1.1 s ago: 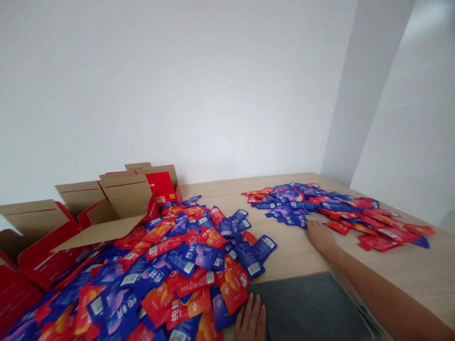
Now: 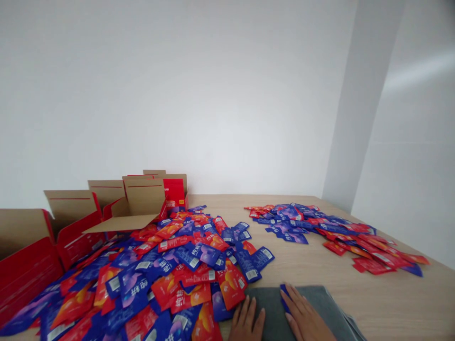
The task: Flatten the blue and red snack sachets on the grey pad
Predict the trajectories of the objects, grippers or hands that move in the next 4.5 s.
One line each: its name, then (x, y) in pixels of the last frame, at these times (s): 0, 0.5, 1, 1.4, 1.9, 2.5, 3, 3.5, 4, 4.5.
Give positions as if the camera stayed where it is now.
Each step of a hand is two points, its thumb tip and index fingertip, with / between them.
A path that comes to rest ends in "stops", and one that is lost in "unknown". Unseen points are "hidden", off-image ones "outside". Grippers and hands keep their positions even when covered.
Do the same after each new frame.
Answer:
blue snack sachet: (288, 301) (281, 301) (300, 295) (293, 297) (286, 299) (278, 301) (285, 304) (279, 304) (279, 309) (277, 302)
left hand: outside/(264, 311) outside/(265, 311) (265, 338)/(263, 308) outside/(260, 308) (269, 328)/(259, 310) (268, 317)/(271, 310) (272, 327)/(268, 308) (265, 318)/(269, 307) (262, 317)/(268, 313) (261, 316)/(267, 315)
right hand: (286, 317)/(278, 294) (279, 310)/(274, 290) (298, 310)/(282, 287) (279, 321)/(269, 298) (274, 325)/(263, 301) (278, 317)/(269, 295) (291, 303)/(277, 280) (275, 325)/(262, 302) (279, 331)/(265, 310) (281, 327)/(264, 302)

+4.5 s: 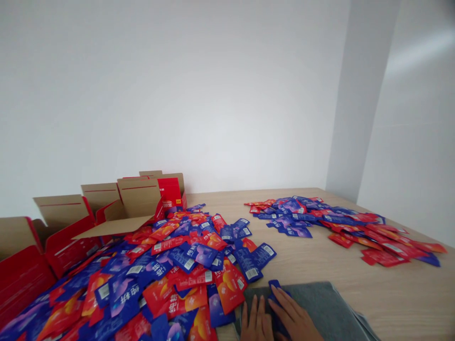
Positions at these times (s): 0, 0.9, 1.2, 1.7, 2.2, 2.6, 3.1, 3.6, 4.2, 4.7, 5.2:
blue snack sachet: (280, 301) (287, 292) (292, 316) (294, 295) hidden hidden hidden hidden hidden hidden hidden
blue snack sachet: (299, 232) (299, 232) (299, 232) (299, 232) (293, 231) (291, 248) (279, 296) (275, 304) (296, 281) (282, 295) (292, 299)
left hand: (264, 317)/(270, 316) outside/(271, 316) outside/(272, 313) outside/(272, 317) outside/(273, 320) outside/(272, 318) outside/(273, 315) (269, 330)/(270, 313) (267, 330)/(271, 311) (266, 332)/(270, 307) outside/(269, 301)
right hand: (286, 328)/(266, 301) (282, 320)/(272, 293) outside/(277, 305) (286, 283)/(273, 258) (292, 237)/(289, 227) (299, 248)/(293, 244) (285, 318)/(270, 292) (280, 337)/(269, 302) (313, 304)/(287, 272) (282, 334)/(269, 301) (289, 337)/(277, 305)

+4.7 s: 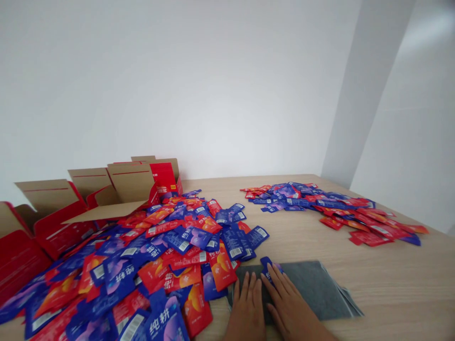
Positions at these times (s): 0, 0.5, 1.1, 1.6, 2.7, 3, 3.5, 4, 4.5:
blue snack sachet: (272, 273) (281, 276) (278, 286) (275, 278) (272, 280) (285, 294) (267, 274) (266, 279) (276, 265)
left hand: (255, 303)/(261, 282) (252, 314)/(260, 277) (250, 305)/(260, 276) (252, 307)/(260, 276) (263, 308)/(260, 281) (261, 309)/(259, 277) (260, 306)/(261, 278) (260, 305)/(262, 279) (263, 309)/(260, 278)
right hand: (270, 304)/(259, 278) (276, 307)/(267, 281) (286, 312)/(262, 287) (280, 312)/(265, 281) (292, 320)/(261, 283) (288, 283)/(273, 258) (276, 303)/(260, 275) (290, 322)/(261, 278) (282, 269)/(268, 250)

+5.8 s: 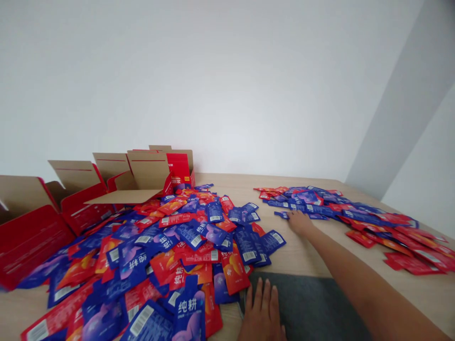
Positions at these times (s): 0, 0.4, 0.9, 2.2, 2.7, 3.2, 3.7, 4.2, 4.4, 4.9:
blue snack sachet: (286, 216) (306, 236) (293, 282) (315, 305) (281, 288) (307, 293) (319, 325) (296, 284) (296, 297) (297, 291)
right hand: (290, 219)/(287, 215) (309, 239)/(303, 228) (291, 301)/(281, 276) (322, 293)/(312, 261) (287, 320)/(273, 288) (324, 325)/(295, 285) (320, 299)/(309, 269) (297, 296)/(287, 272) (293, 312)/(287, 282) (306, 311)/(289, 279)

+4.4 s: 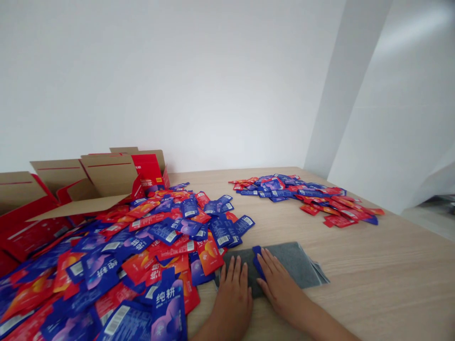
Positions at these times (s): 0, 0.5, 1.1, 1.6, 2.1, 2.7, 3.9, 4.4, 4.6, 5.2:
blue snack sachet: (261, 264) (260, 259) (270, 262) (266, 258) (240, 245) hidden hidden hidden hidden hidden
blue snack sachet: hidden hidden hidden hidden hidden hidden (276, 256) (268, 284) (270, 286) (272, 270)
left hand: (248, 286)/(247, 265) (248, 287)/(247, 265) (248, 287)/(247, 265) (248, 287)/(247, 266) (254, 286)/(248, 265) (256, 292)/(250, 269) (253, 288)/(248, 265) (247, 284)/(244, 260) (247, 285)/(245, 260) (251, 293)/(247, 266)
right hand: (260, 277)/(255, 256) (268, 273)/(256, 252) (274, 264)/(266, 245) (266, 271)/(260, 252) (239, 238)/(230, 232) (237, 205)/(234, 202) (292, 257)/(277, 250) (288, 270)/(273, 270) (289, 266)/(274, 258) (272, 289)/(268, 263)

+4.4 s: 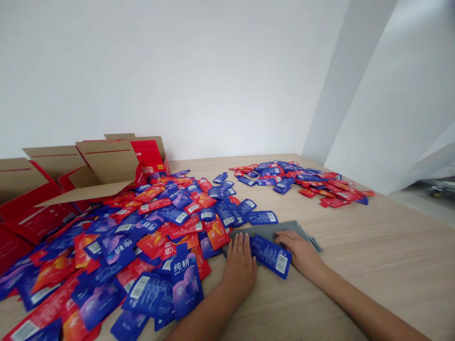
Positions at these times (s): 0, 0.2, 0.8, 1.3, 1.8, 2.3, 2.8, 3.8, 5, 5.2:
blue snack sachet: (271, 255) (273, 257) (273, 244) (282, 244) (280, 240) (269, 241) (268, 237) (264, 251) (225, 192) hidden
left hand: (252, 256)/(248, 237) (252, 257)/(249, 237) (256, 263)/(251, 241) (257, 263)/(252, 242) (257, 263)/(252, 242) (254, 263)/(251, 240) (254, 263)/(252, 241) (255, 263)/(252, 241) (261, 265)/(252, 241) (257, 265)/(254, 241)
right hand: (288, 243)/(275, 244) (290, 239)/(276, 234) (274, 260)/(270, 239) (292, 259)/(282, 244) (284, 253)/(274, 237) (275, 255)/(267, 239) (268, 248)/(265, 233) (270, 265)/(262, 245) (228, 186)/(224, 183) (226, 177)/(228, 175)

